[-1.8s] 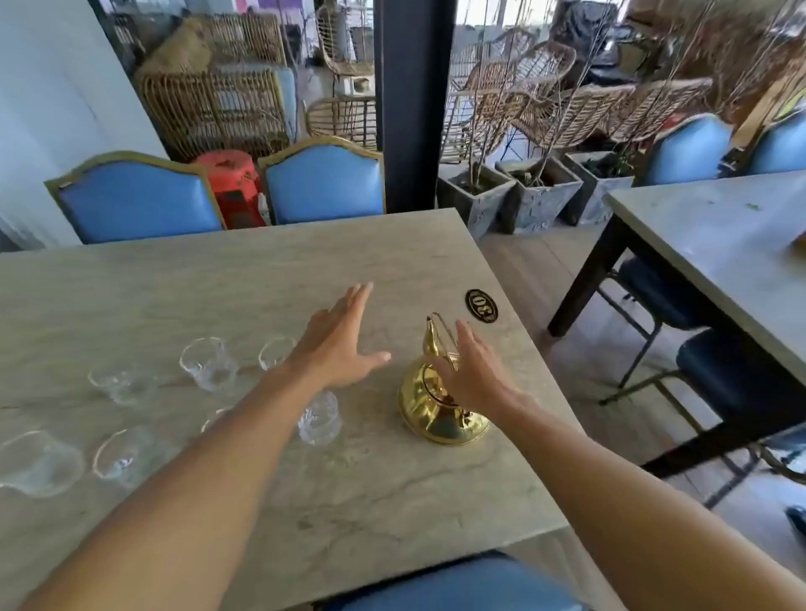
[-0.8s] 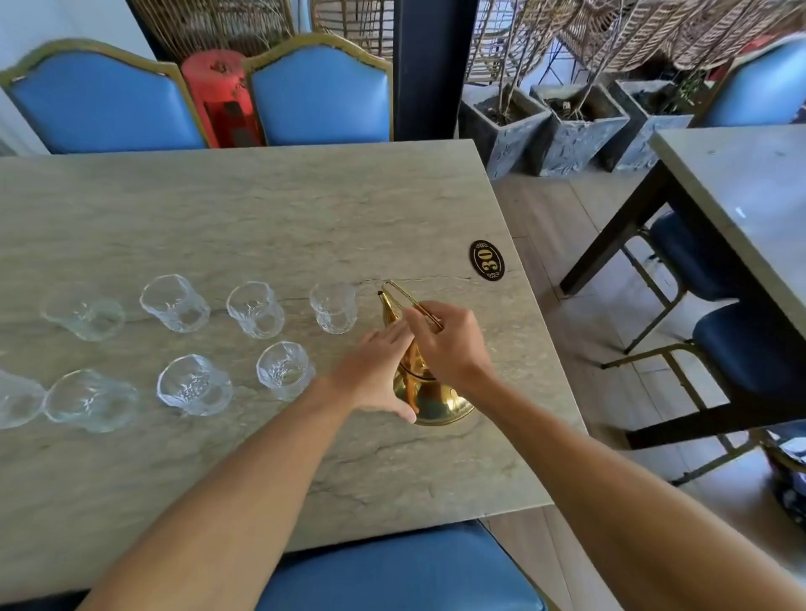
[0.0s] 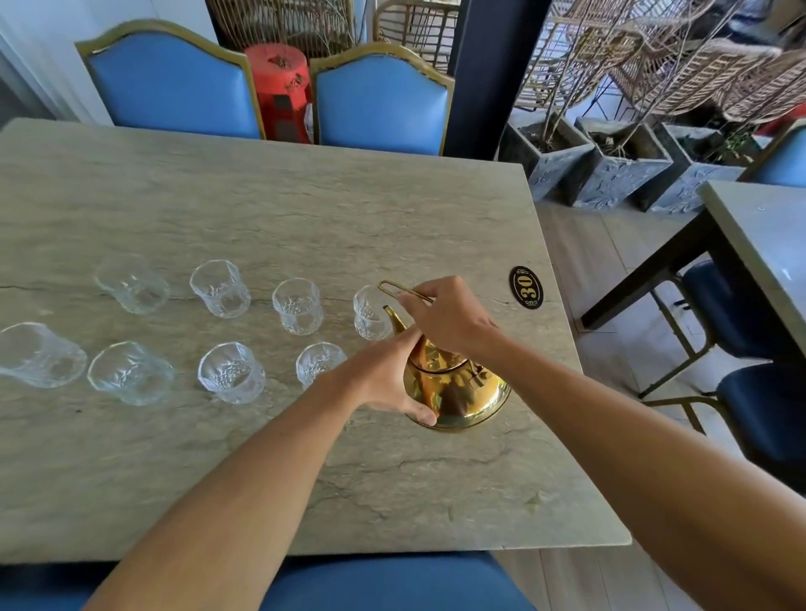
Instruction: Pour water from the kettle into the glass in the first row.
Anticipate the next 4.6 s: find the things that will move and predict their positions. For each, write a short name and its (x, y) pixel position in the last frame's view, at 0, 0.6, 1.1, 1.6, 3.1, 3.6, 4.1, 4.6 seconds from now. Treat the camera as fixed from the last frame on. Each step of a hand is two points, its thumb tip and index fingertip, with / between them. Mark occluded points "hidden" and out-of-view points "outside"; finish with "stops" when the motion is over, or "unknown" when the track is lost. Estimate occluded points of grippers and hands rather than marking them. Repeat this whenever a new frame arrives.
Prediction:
golden kettle: (452, 377) (453, 375) (455, 374) (455, 372) (458, 373) (452, 376) (439, 394) (409, 438)
left hand: (436, 425)/(431, 329) (430, 435)/(430, 330) (429, 433)/(433, 329) (429, 432)/(435, 326) (428, 434)/(439, 331) (420, 435)/(429, 328) (408, 454)/(416, 325) (378, 499)/(392, 357)
right hand: (403, 291)/(412, 319) (397, 284)/(409, 312) (396, 283)/(411, 311) (395, 280)/(411, 305) (393, 280)/(411, 301) (397, 282)/(411, 312) (388, 300)/(389, 317) (340, 341)/(337, 317)

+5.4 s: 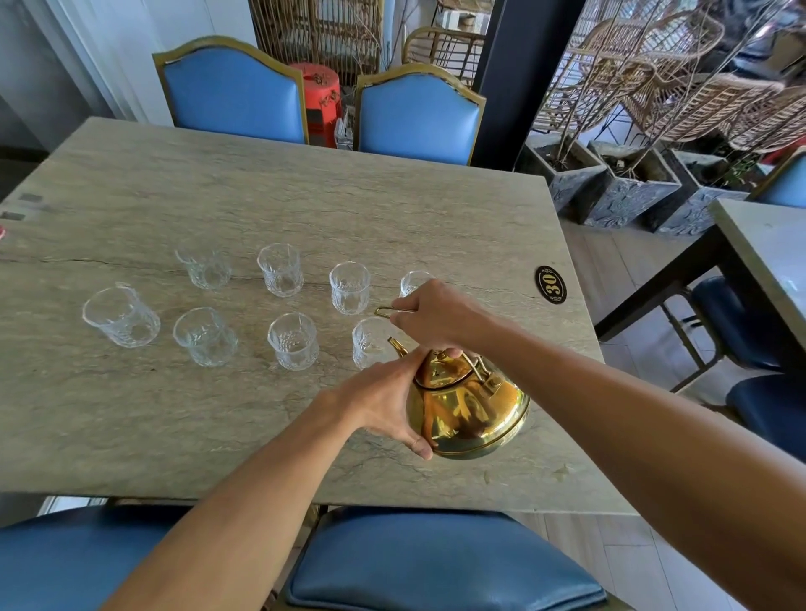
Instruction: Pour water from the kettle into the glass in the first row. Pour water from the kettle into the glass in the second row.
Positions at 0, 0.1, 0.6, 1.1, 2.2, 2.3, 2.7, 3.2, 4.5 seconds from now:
golden kettle: (463, 401) (465, 400) (466, 396) (468, 398) (462, 398) (459, 399) (447, 401) (416, 430) (293, 429)
left hand: (431, 460)/(440, 349) (433, 459)/(442, 349) (432, 455)/(440, 347) (434, 458)/(441, 345) (426, 455)/(437, 346) (422, 456)/(440, 349) (411, 454)/(426, 334) (389, 396)/(384, 360) (279, 370)/(287, 339)
right hand: (396, 310)/(389, 299) (396, 307)/(389, 296) (395, 311)/(396, 314) (403, 314)/(398, 318) (398, 305)/(388, 296) (401, 303)/(390, 293) (403, 306)/(395, 288) (372, 317)/(374, 297) (258, 314)/(264, 315)

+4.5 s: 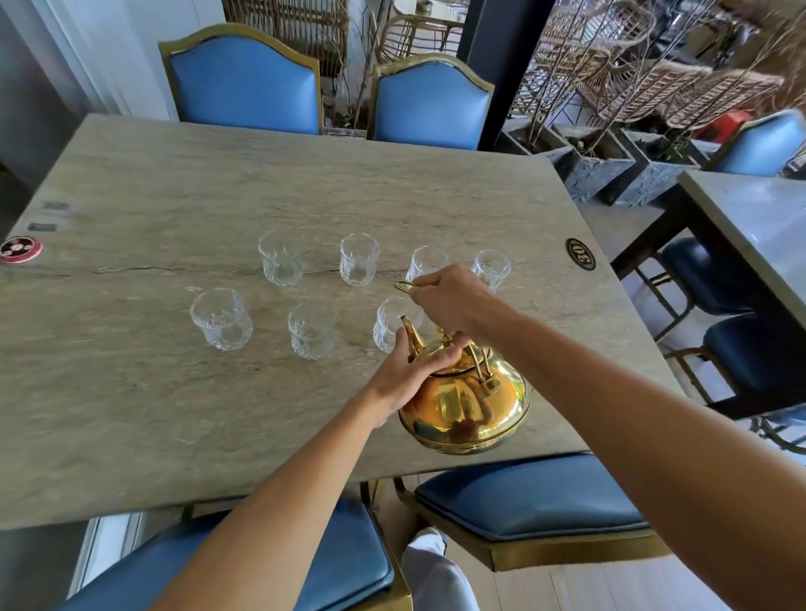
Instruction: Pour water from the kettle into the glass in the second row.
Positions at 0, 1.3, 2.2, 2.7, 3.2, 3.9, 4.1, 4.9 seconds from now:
golden kettle: (463, 394) (460, 388) (467, 387) (465, 389) (467, 398) (413, 428) (376, 425) (349, 398)
left hand: (467, 340)/(402, 322) (460, 340)/(426, 330) (465, 338)/(427, 328) (465, 339)/(424, 326) (475, 351)/(406, 309) (404, 383)/(399, 363) (365, 377)/(376, 363) (330, 341)/(348, 352)
right hand: (423, 293)/(414, 296) (429, 291)/(420, 292) (423, 289)/(421, 300) (428, 289)/(420, 292) (425, 283)/(417, 272) (357, 309)/(351, 291) (324, 302)/(320, 289) (314, 289)/(318, 293)

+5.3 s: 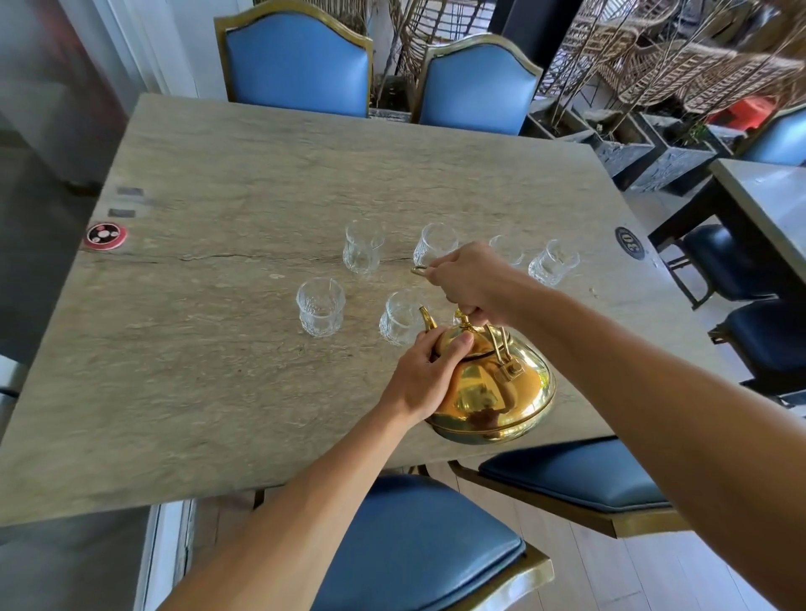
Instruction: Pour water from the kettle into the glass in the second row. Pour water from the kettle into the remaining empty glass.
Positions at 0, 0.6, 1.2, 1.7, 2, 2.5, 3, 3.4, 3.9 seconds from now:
golden kettle: (487, 380) (490, 383) (487, 379) (484, 381) (478, 382) (448, 387) (404, 371) (391, 360) (389, 357)
left hand: (475, 333)/(480, 337) (475, 329)/(475, 338) (465, 328)/(469, 343) (469, 330)/(471, 341) (471, 334)/(473, 338) (441, 334)/(442, 331) (384, 319)/(388, 328) (361, 307)/(379, 316) (360, 303)/(377, 319)
right hand: (446, 282)/(439, 279) (439, 278)/(434, 286) (434, 278)/(437, 285) (437, 277)/(432, 290) (446, 272)/(434, 273) (415, 268)/(405, 259) (347, 262)/(348, 269) (331, 254)/(335, 266) (329, 256)/(327, 264)

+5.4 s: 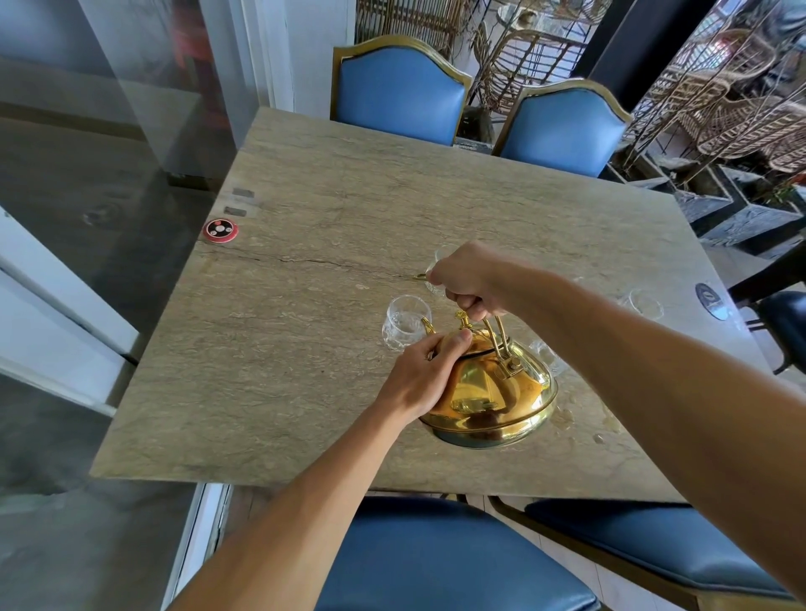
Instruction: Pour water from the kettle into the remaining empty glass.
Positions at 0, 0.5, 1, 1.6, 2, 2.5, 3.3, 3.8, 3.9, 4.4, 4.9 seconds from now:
golden kettle: (486, 385) (485, 383) (475, 387) (527, 350) (553, 308) (546, 289) stops
left hand: (469, 329)/(472, 347) (471, 327)/(470, 339) (472, 332)/(463, 341) (534, 290)/(517, 301) (558, 249)/(540, 261) (536, 234)/(529, 264) (534, 237)/(530, 271) (524, 239)/(526, 268) stops
right hand: (439, 280)/(442, 289) (442, 277)/(446, 284) (448, 277)/(442, 275) (505, 221)/(494, 226) (525, 194)/(521, 197) (505, 193)/(506, 199) (503, 204)/(505, 205) (498, 202)/(501, 204) stops

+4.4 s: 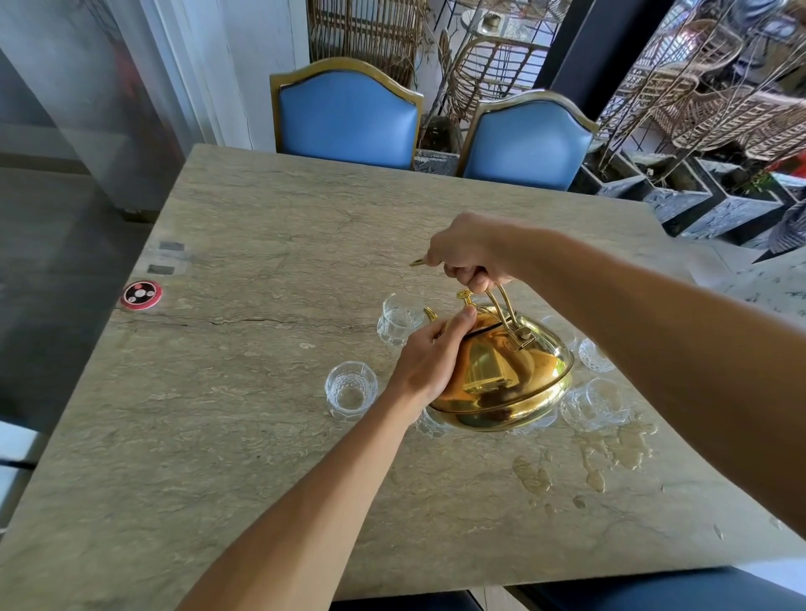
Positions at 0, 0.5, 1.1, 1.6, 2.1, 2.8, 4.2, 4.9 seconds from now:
golden kettle: (499, 367) (496, 364) (499, 365) (511, 363) (581, 369) (611, 369) stops
left hand: (469, 304)/(478, 335) (466, 301)/(475, 334) (471, 304)/(477, 335) (512, 307)/(496, 322) (580, 310)/(563, 326) (588, 312)/(579, 342) (576, 312)/(577, 345) (575, 308)/(577, 340)
right hand: (438, 261)/(441, 267) (434, 259)/(438, 265) (438, 257)/(442, 264) (479, 247)/(467, 239) (545, 251)/(537, 252) (552, 265)/(557, 273) (542, 274)/(551, 279) (538, 269)/(548, 276)

